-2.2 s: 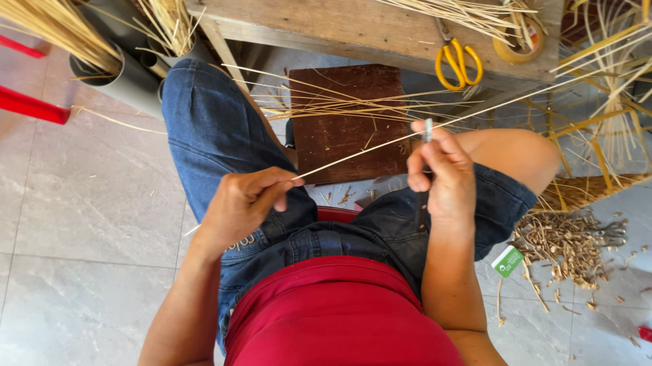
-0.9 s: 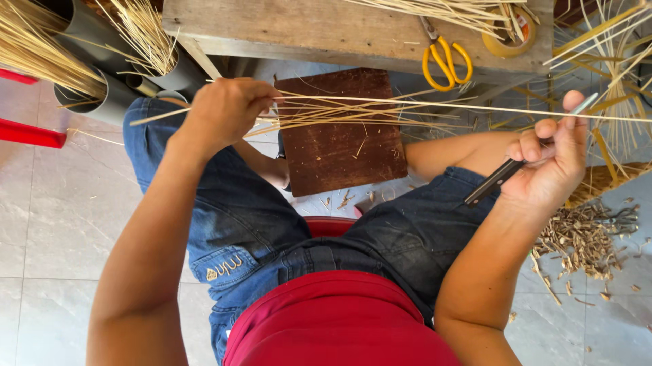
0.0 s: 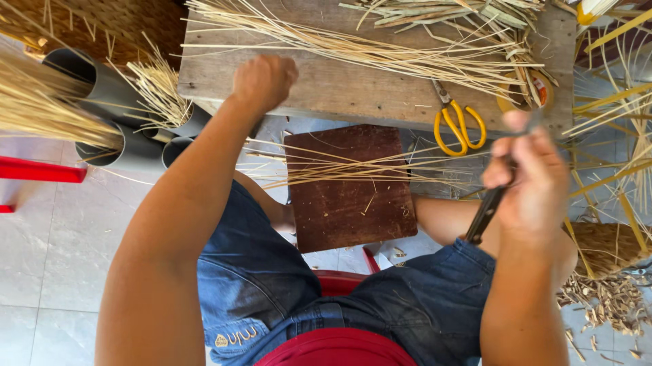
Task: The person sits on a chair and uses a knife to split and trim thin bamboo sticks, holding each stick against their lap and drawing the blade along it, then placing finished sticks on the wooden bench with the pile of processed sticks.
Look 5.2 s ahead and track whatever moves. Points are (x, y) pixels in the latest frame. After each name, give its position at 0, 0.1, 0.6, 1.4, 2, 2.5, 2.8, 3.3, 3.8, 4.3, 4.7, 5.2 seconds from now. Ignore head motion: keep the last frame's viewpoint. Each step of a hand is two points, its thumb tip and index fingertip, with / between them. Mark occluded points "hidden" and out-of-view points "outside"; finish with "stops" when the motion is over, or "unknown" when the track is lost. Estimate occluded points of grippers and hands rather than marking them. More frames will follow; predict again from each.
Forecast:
black-handled knife: (504, 178) (473, 185) (420, 185) (428, 184) (425, 182) (432, 180) (435, 179) (459, 173) (445, 172) (531, 177) (626, 203) (484, 179)
thin bamboo stick: hidden hidden hidden hidden hidden hidden hidden (446, 98) (442, 151) (455, 130) (414, 94) (458, 133)
left hand: (294, 73)/(296, 75) (295, 43)/(297, 44) (309, 17)/(313, 15) outside outside outside outside (396, 101)/(400, 98) (410, 156)/(414, 153) (357, 135)/(366, 137) (318, 109)/(328, 113) (349, 139)/(356, 145)
right hand: (526, 144)/(518, 127) (483, 154)/(475, 132) (414, 166)/(402, 152) (420, 160)/(407, 148) (418, 157)/(407, 147) (427, 155)/(414, 144) (430, 153)/(418, 142) (463, 151)/(465, 112) (448, 150)/(440, 125) (549, 151)/(551, 126) outside (489, 154)/(491, 120)

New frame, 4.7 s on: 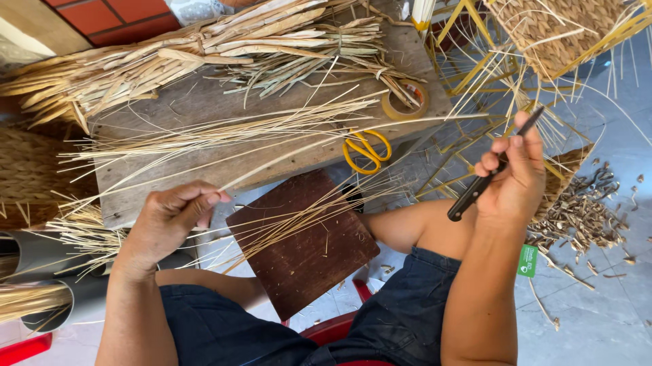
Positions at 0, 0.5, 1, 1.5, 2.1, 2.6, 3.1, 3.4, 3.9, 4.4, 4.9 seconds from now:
black-handled knife: (496, 165) (379, 197) (392, 192) (434, 182) (388, 202) (402, 197) (357, 216) (359, 218) (367, 210) (334, 223) (364, 214)
thin bamboo stick: (295, 151) (342, 168) (344, 177) (319, 185) (259, 215) (238, 199) (252, 215) (249, 213) (270, 205) (265, 209) (262, 211)
left hand: (219, 200)/(230, 199) (258, 212)/(269, 212) (284, 210)/(294, 208) (276, 211)/(282, 196) (320, 192)/(314, 187) (284, 176)/(275, 178) (303, 192)/(293, 189) (302, 190)/(292, 189) (297, 195)/(299, 189) stops
right hand: (506, 134)/(507, 116) (370, 177)/(362, 148) (387, 173)/(378, 151) (444, 160)/(438, 135) (388, 181)/(379, 156) (404, 173)/(399, 147) (346, 200)/(338, 168) (351, 201)/(344, 172) (364, 194)/(357, 162) (328, 219)/(333, 167) (353, 196)/(350, 164)

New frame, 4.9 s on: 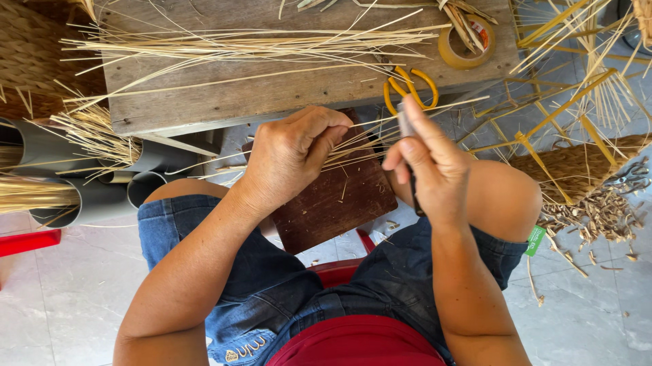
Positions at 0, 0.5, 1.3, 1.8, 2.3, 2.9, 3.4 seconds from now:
black-handled knife: (413, 163) (554, 144) (457, 155) (397, 170) (491, 155) (400, 171) (520, 152)
thin bamboo stick: (301, 139) (276, 131) (294, 151) (283, 153) (263, 145) (317, 143) (278, 131)
left hand: (341, 131)/(343, 123) (320, 115)/(323, 110) (339, 138)/(340, 139) (351, 139)/(351, 134) (329, 127)/(331, 125) (346, 140)/(347, 133) (319, 124)/(321, 120)
right hand: (404, 141)/(409, 102) (574, 109)/(627, 83) (477, 119)/(478, 91) (388, 148)/(382, 119) (502, 121)/(513, 84) (397, 144)/(392, 116) (539, 118)/(549, 89)

